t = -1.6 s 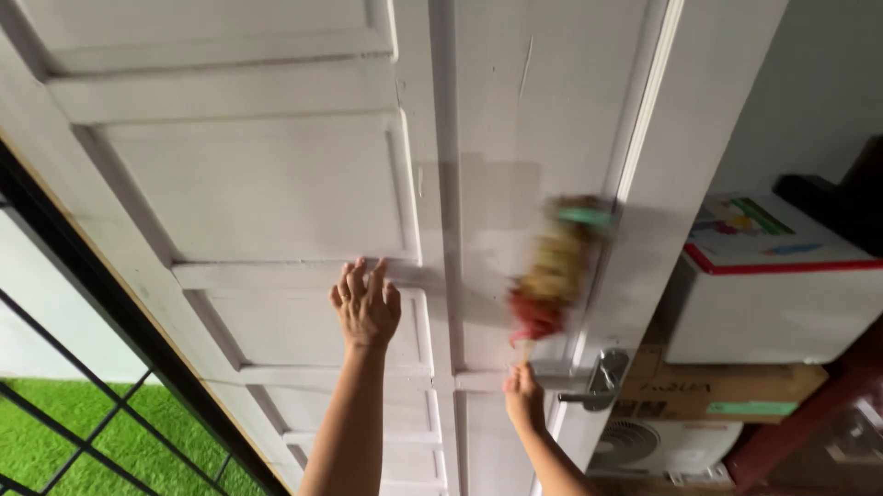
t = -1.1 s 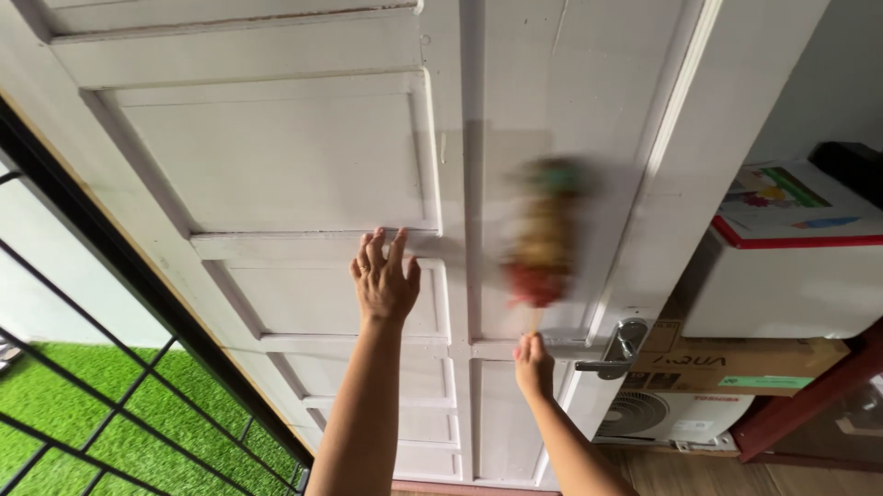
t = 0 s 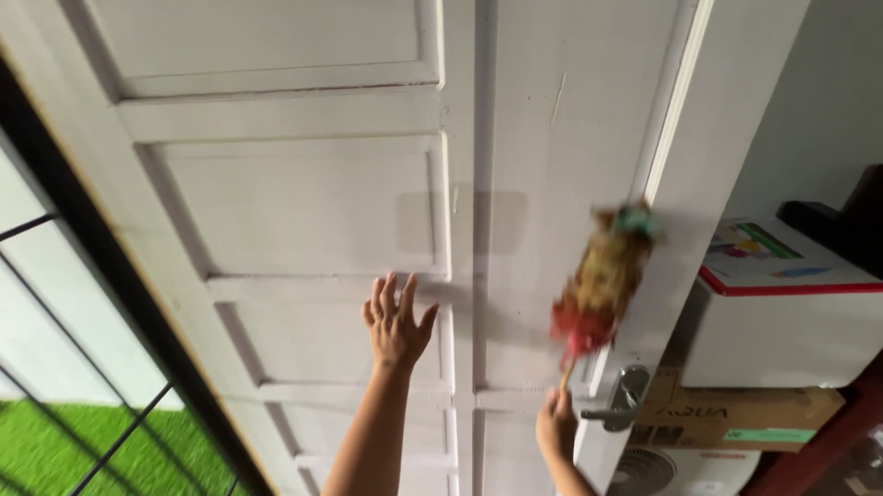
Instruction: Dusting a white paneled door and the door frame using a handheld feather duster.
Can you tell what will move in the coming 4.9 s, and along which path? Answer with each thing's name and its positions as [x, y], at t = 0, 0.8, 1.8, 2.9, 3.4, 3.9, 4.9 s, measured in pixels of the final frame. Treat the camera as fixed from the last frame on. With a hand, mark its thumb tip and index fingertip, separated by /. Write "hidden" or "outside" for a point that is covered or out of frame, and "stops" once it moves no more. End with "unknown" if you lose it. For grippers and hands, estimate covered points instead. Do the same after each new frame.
multicolored feather duster: [596, 300] [503, 351] [568, 334] [485, 334] [492, 331] [595, 365] [547, 406]
left hand: [433, 306]/[409, 275] [430, 339]/[404, 314] [435, 392]/[427, 369] [429, 395]/[425, 380] [428, 397]/[424, 381] [427, 402]/[417, 383] [449, 486]/[439, 455]
right hand: [552, 390]/[556, 387] [544, 439]/[545, 440] [541, 430]/[541, 433] [500, 433]/[495, 445] [519, 431]/[516, 434] [573, 458]/[566, 462] [632, 467]/[632, 456]

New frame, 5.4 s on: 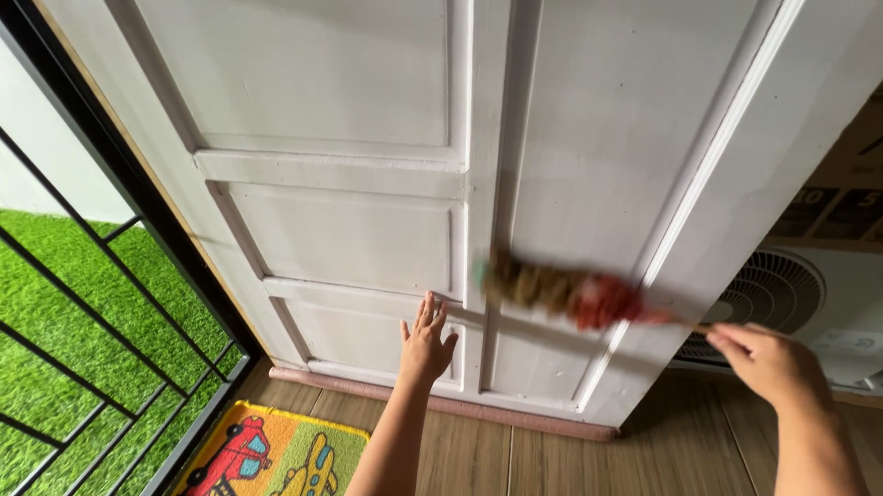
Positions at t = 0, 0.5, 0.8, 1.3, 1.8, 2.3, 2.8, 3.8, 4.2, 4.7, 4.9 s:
multicolored feather duster: [582, 296] [583, 335] [593, 295] [583, 313] [584, 294] [622, 197] [633, 174] [684, 109] [633, 109] [538, 108] [668, 113]
left hand: [455, 336]/[444, 302] [452, 334]/[443, 306] [450, 333]/[443, 306] [448, 332]/[442, 305] [447, 330]/[442, 304] [447, 329]/[442, 304] stops
right hand: [713, 336]/[717, 329] [699, 357]/[700, 350] [723, 344]/[724, 338] [720, 345]/[723, 340] [715, 335]/[718, 329] [702, 305]/[697, 303] [684, 293]/[682, 295] [637, 281]/[630, 281] [576, 284]/[569, 284] [553, 282]/[546, 285] [579, 283]/[569, 289]

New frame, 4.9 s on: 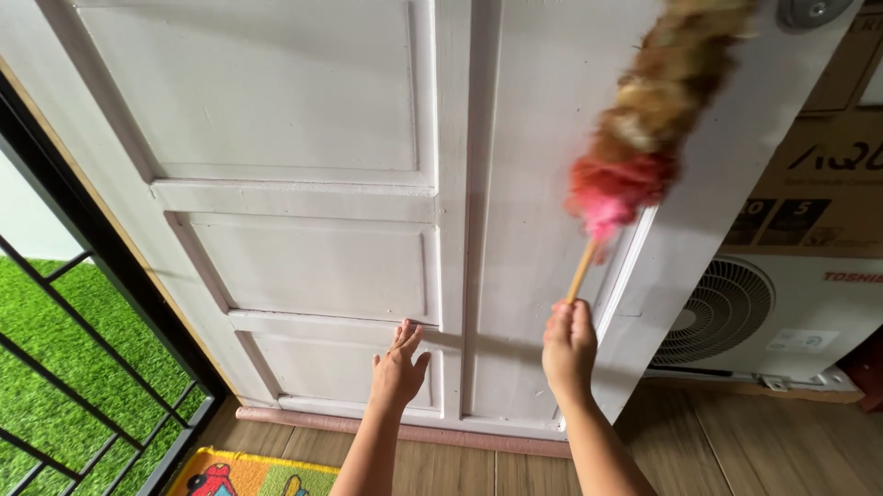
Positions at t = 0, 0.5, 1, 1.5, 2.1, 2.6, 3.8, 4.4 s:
multicolored feather duster: [637, 138] [614, 133] outside [838, 85] [805, 153] [824, 109] [591, 56] [678, 31]
right hand: [564, 305]/[554, 311] [607, 303]/[602, 303] [762, 284]/[743, 283] [791, 278]/[764, 280] [810, 283]/[785, 291] [711, 294]/[702, 295] [577, 246]/[576, 252] [598, 238]/[588, 245]

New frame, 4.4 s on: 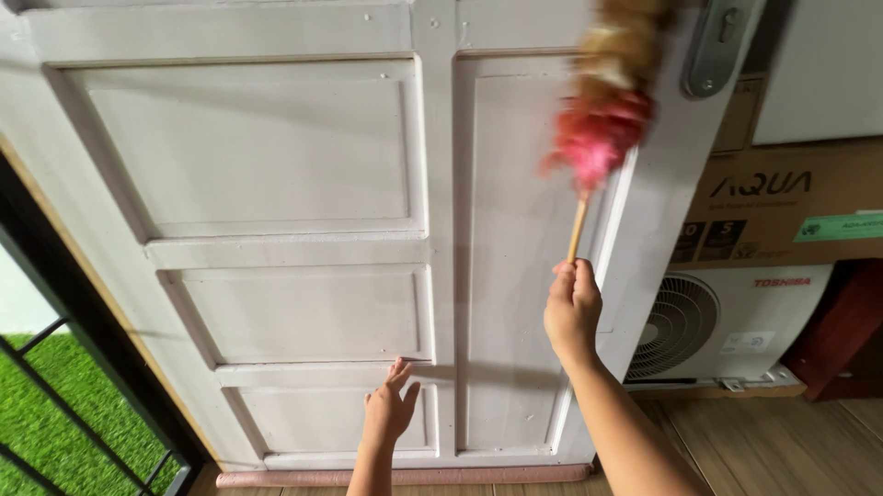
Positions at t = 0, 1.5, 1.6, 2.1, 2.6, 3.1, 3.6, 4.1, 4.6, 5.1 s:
multicolored feather duster: [610, 96] [323, 162] [300, 140] [264, 144] [281, 209] [315, 245] [258, 260] [196, 237] [207, 162] [316, 158]
left hand: [416, 384]/[410, 362] [416, 391]/[399, 355] [418, 390]/[402, 356] [413, 390]/[401, 360] [413, 387]/[400, 357] [389, 352]/[388, 334] [326, 339]/[333, 326] [260, 334]/[267, 320] [272, 277]/[275, 269] [310, 273]/[309, 263]
right hand: [563, 266]/[556, 273] [468, 180]/[466, 180] [450, 177]/[450, 179] [414, 157]/[419, 157] [426, 191]/[423, 194] [429, 325]/[434, 325] [443, 325]/[452, 291] [510, 301]/[527, 271] [503, 303]/[518, 268] [504, 301]/[518, 268]

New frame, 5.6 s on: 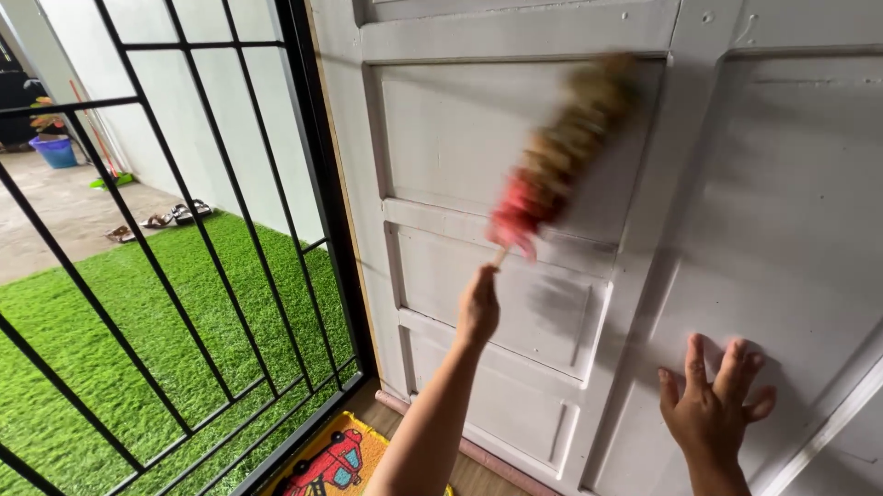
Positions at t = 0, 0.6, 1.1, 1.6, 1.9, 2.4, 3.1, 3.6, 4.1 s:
multicolored feather duster: [545, 179] [406, 178] [389, 155] [442, 150] [501, 165] [596, 181] [559, 189] [606, 210] [593, 213]
left hand: [482, 272]/[486, 266] [447, 271]/[450, 262] [418, 252]/[421, 247] [451, 258]/[456, 251] [495, 280]/[500, 272] [549, 295]/[552, 290] [557, 312]/[564, 307] [572, 320]/[578, 314] [561, 321]/[566, 316]
right hand: [663, 372]/[694, 339] [664, 376]/[690, 344] [668, 378]/[690, 346] [669, 379]/[692, 346] [663, 379]/[685, 345] [664, 383]/[686, 348] [666, 383]/[687, 350] stops

